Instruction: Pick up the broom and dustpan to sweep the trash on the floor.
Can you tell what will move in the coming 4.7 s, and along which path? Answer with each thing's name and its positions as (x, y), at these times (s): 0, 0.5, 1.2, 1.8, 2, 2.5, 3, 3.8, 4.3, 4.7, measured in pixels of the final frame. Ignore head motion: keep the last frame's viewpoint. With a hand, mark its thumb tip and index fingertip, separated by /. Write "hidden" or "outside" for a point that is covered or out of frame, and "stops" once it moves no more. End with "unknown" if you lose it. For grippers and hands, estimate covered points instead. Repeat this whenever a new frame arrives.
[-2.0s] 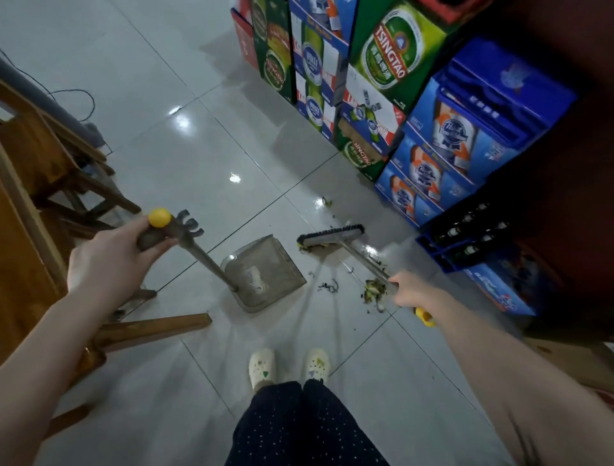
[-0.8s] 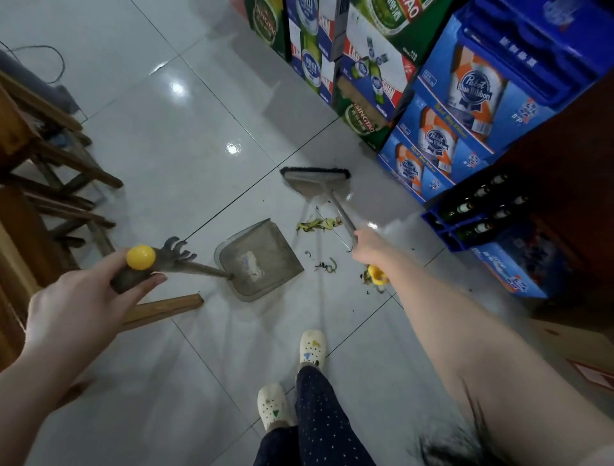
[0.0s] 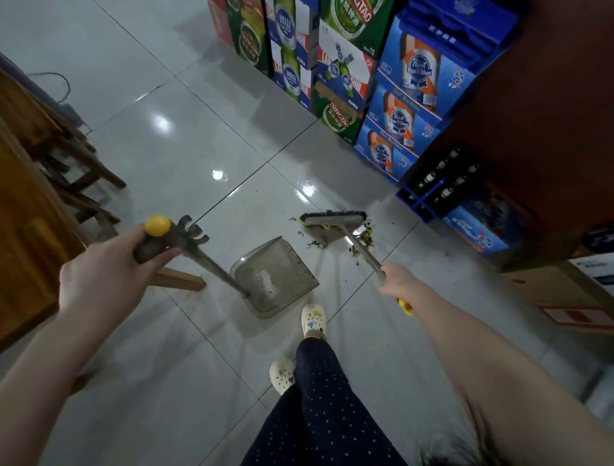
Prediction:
gray broom with yellow handle tip: (359, 246) (356, 243) (378, 235) (427, 250) (435, 252) (418, 237) (425, 247) (383, 310) (372, 281) (405, 258)
gray long-handled dustpan: (269, 279) (291, 329) (350, 290) (415, 298) (426, 307) (407, 309) (393, 307) (386, 450) (364, 381) (375, 322)
pile of green vegetable scraps: (343, 240) (339, 242) (358, 239) (376, 248) (376, 246) (365, 245) (365, 245) (365, 245) (365, 245) (369, 238)
left hand: (180, 244)/(162, 244) (213, 306)/(194, 300) (292, 295)/(265, 297) (353, 278)/(329, 274) (359, 280)/(336, 275) (347, 292)/(325, 288) (342, 311)/(315, 303) (289, 454)/(268, 465) (297, 389)/(272, 392) (323, 330)/(297, 323)
right hand: (384, 285)/(381, 279) (400, 283)/(390, 280) (421, 258)/(413, 258) (486, 281)/(468, 271) (487, 283)/(470, 278) (458, 271)/(444, 267) (453, 283)/(446, 277) (417, 337)/(412, 331) (402, 301)/(401, 302) (432, 284)/(426, 279)

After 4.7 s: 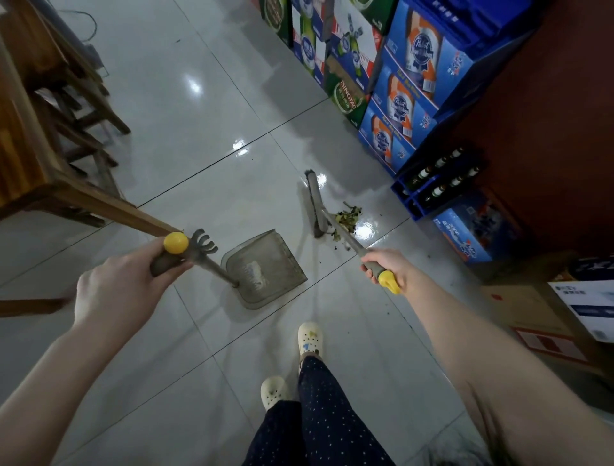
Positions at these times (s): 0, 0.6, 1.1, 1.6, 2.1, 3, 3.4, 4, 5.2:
gray broom with yellow handle tip: (342, 232) (349, 269) (376, 251) (372, 213) (366, 208) (339, 207) (337, 207) (338, 202) (294, 169)
gray long-handled dustpan: (259, 270) (274, 322) (282, 343) (293, 253) (292, 219) (238, 136) (245, 127) (261, 125) (239, 128)
pile of green vegetable scraps: (346, 222) (342, 224) (342, 224) (342, 224) (342, 224) (342, 224) (342, 224) (340, 221) (301, 206)
left hand: (193, 260)/(177, 252) (202, 292)/(181, 280) (201, 307)/(181, 291) (233, 239)/(216, 227) (231, 194)/(215, 183) (210, 81)/(208, 75) (225, 73)/(222, 68) (244, 67)/(243, 64) (229, 75)/(228, 72)
right hand: (362, 262)/(358, 257) (382, 326)/(373, 304) (393, 302)/(389, 294) (386, 251)/(384, 244) (380, 249)/(381, 244) (325, 244)/(331, 240) (321, 238)/(324, 237) (319, 228)/(319, 226) (282, 209)/(296, 204)

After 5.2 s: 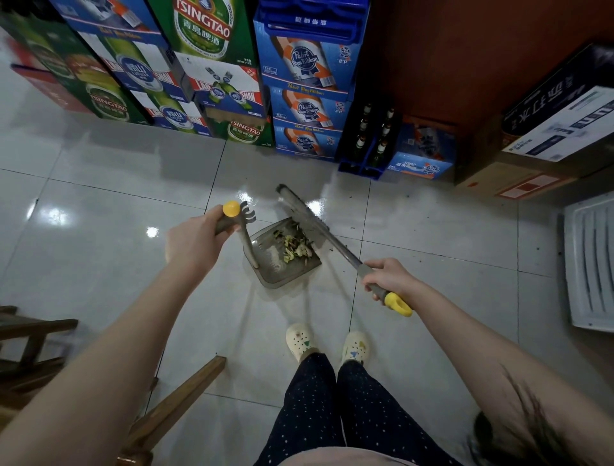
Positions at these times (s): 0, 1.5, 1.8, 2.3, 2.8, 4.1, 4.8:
gray broom with yellow handle tip: (336, 243) (359, 241) (365, 236) (308, 255) (335, 227) (328, 226) (319, 265)
gray long-handled dustpan: (278, 256) (279, 255) (281, 250) (278, 256) (277, 256) (268, 258) (273, 267)
pile of green vegetable scraps: (296, 246) (285, 251) (286, 250) (276, 255) stops
left hand: (234, 223)/(224, 219) (217, 230)/(206, 226) (221, 225)/(210, 222) (224, 220)/(215, 216) (206, 234)/(192, 232) (212, 246)/(198, 246) (215, 250)/(201, 249)
right hand: (365, 284)/(361, 267) (380, 276)/(377, 266) (373, 268)/(371, 261) (332, 287)/(327, 278) (358, 258)/(353, 252) (351, 254)/(348, 249) (358, 301)/(350, 287)

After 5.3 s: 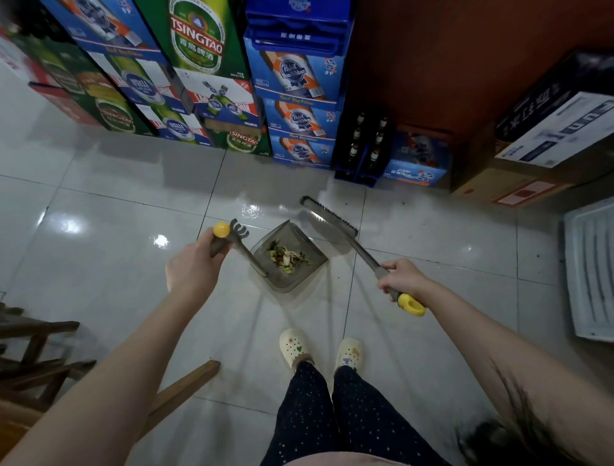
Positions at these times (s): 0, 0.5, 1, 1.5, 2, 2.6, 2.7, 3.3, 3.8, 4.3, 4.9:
gray broom with yellow handle tip: (360, 250) (380, 222) (374, 214) (363, 248) (398, 258) (456, 279) (471, 284) (471, 286) (407, 284) (389, 276) (302, 269)
gray long-handled dustpan: (284, 258) (321, 239) (333, 217) (341, 226) (353, 245) (403, 269) (411, 273) (424, 277) (359, 281) (287, 287) (240, 272)
pile of green vegetable scraps: (286, 258) (323, 240) (335, 218) (337, 228) (349, 246) (400, 270) (409, 274) (423, 277) (356, 281) (284, 289) (239, 274)
left hand: (228, 240)/(216, 238) (266, 214)/(255, 213) (291, 196)/(279, 190) (297, 199)/(286, 197) (307, 218)/(295, 215) (363, 238)/(348, 231) (372, 241)/(357, 233) (375, 247)/(359, 237) (301, 257)/(288, 248) (215, 266)/(201, 259) (170, 249)/(157, 244)
right hand: (382, 289)/(378, 276) (397, 261)/(395, 248) (385, 243)/(383, 241) (389, 282)/(382, 271) (422, 301)/(414, 282) (475, 328)/(469, 310) (486, 330)/(480, 314) (469, 322)/(472, 319) (419, 324)/(416, 308) (392, 313)/(391, 308) (312, 302)/(309, 297)

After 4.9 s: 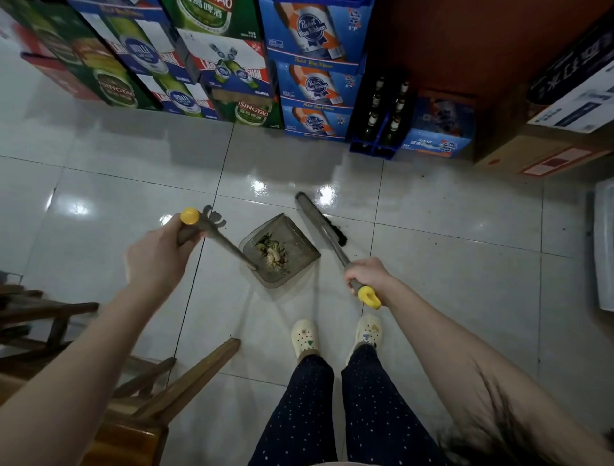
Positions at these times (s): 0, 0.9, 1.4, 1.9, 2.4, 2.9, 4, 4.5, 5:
gray broom with yellow handle tip: (336, 247) (327, 244) (317, 271) (317, 269) (303, 293) (368, 294) (337, 287) (368, 293) (432, 324)
gray long-handled dustpan: (274, 252) (252, 262) (255, 273) (249, 272) (245, 290) (276, 297) (302, 291) (307, 315) (383, 361)
pile of green vegetable scraps: (273, 254) (250, 263) (250, 275) (246, 275) (241, 295) (271, 300) (301, 293) (303, 317) (380, 363)
left hand: (201, 229)/(186, 224) (183, 243)/(169, 243) (187, 245)/(174, 241) (187, 252)/(172, 248) (181, 262)/(170, 257) (213, 271)/(201, 270) (246, 255)/(238, 248) (263, 290)/(253, 282) (321, 319)/(310, 307)
right hand: (347, 282)/(344, 277) (348, 280)/(347, 275) (353, 312)/(351, 289) (335, 305)/(338, 299) (340, 335)/(337, 320) (395, 342)/(392, 337) (374, 329)/(369, 311) (400, 347)/(393, 329) (466, 385)/(460, 347)

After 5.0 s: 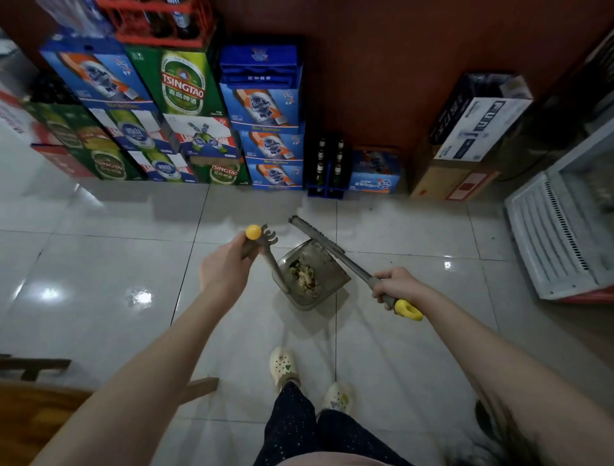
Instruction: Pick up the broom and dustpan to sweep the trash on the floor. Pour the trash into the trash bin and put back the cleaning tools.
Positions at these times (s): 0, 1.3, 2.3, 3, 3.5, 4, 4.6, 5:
gray broom with yellow handle tip: (347, 261) (497, 263) outside outside outside outside outside outside
gray long-handled dustpan: (306, 276) (439, 243) (570, 304) outside outside outside outside outside
pile of green vegetable scraps: (304, 278) (435, 242) (568, 300) outside outside outside outside outside
left hand: (257, 245)/(251, 241) (437, 179)/(433, 170) (612, 213)/(604, 194) outside outside outside outside outside
right hand: (375, 297)/(373, 279) (507, 311)/(501, 292) (608, 447)/outside outside outside outside outside outside

